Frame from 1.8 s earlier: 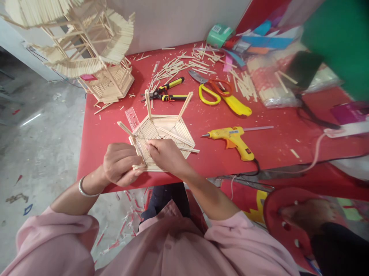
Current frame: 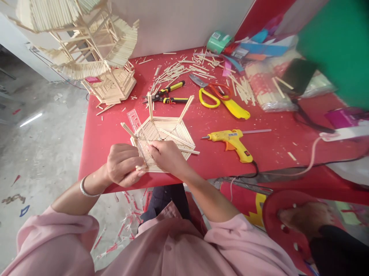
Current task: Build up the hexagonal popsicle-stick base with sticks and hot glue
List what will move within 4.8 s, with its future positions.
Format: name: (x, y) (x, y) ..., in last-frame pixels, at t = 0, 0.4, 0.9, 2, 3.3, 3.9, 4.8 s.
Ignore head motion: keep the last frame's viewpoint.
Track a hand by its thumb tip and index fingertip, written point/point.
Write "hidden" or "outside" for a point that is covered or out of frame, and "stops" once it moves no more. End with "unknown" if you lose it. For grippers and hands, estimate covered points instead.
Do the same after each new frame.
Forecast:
clear plastic ruler: (140, 138) (140, 138) (143, 137) (133, 128) stops
left hand: (143, 169)/(144, 169) (143, 168)/(145, 169) (144, 169)/(144, 169) (142, 172)/(133, 176) (123, 127)/(120, 128) stops
right hand: (151, 146)/(151, 155) (151, 146)/(151, 156) (151, 147)/(152, 158) (136, 136)/(143, 147) (137, 137)/(142, 145) stops

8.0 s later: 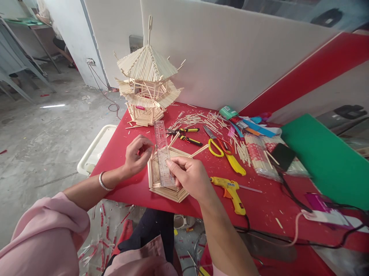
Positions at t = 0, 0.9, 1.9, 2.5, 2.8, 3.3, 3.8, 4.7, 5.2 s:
clear plastic ruler: (164, 153) (164, 154) (163, 154) (164, 154) (164, 154) (163, 154) (163, 154) (184, 161) (186, 168)
left hand: (150, 147)/(152, 149) (150, 147)/(152, 150) (152, 152)/(152, 155) (162, 170)/(156, 174) (165, 173)/(158, 175) (167, 178)/(167, 178) (167, 181)/(168, 179) (168, 182)/(176, 171) (168, 182)/(176, 170)
right hand: (167, 161)/(166, 170) (167, 161)/(165, 169) (166, 161)/(165, 170) (166, 160)/(166, 171) (166, 161)/(165, 170) (166, 162)/(163, 167) (166, 161)/(163, 167) (186, 175)/(180, 174) (187, 182)/(182, 179)

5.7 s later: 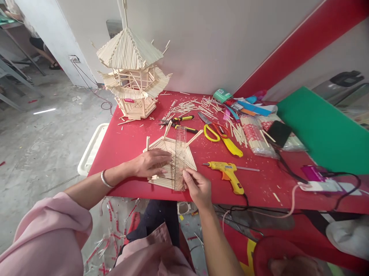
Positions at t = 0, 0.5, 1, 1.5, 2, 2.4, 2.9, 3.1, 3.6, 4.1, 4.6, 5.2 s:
clear plastic ruler: (180, 159) (180, 159) (180, 159) (180, 159) (181, 159) (181, 161) (179, 134) (175, 126) (181, 135) (171, 139) (168, 140) (168, 141)
left hand: (165, 173)/(174, 160) (165, 173)/(173, 160) (165, 173)/(174, 160) (165, 173)/(173, 160) (165, 171)/(173, 160) (166, 168)/(173, 159) (164, 164)/(166, 167) (164, 164)/(168, 165) (162, 167)/(156, 173) (131, 138)/(137, 149) (135, 122)/(140, 134) (137, 122)/(141, 134)
right hand: (184, 172)/(179, 171) (184, 172)/(179, 172) (184, 172)/(179, 171) (184, 172)/(179, 171) (184, 173)/(179, 172) (184, 173)/(179, 172) (175, 145)/(176, 149) (165, 132)/(170, 140) (169, 139)/(175, 148) (161, 145)/(165, 150) (159, 147)/(162, 149) (158, 148)/(163, 148)

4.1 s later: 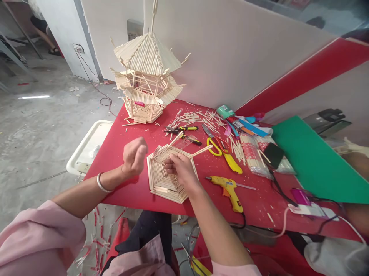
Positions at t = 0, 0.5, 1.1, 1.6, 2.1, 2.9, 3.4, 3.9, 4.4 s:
left hand: (143, 145)/(145, 156) (143, 126)/(146, 139) (146, 127)/(147, 140) stops

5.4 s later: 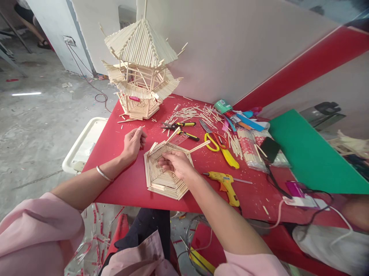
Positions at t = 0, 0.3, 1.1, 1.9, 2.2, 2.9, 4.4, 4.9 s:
clear plastic ruler: (170, 146) (170, 146) (178, 141) (178, 140) (178, 140) (177, 140) (194, 180) (165, 157)
right hand: (161, 155)/(164, 154) (162, 154)/(164, 154) (171, 146)/(175, 150) (172, 144)/(176, 150) (172, 144)/(177, 149) (170, 142)/(175, 149) (191, 196)/(187, 191) (170, 174)/(163, 169)

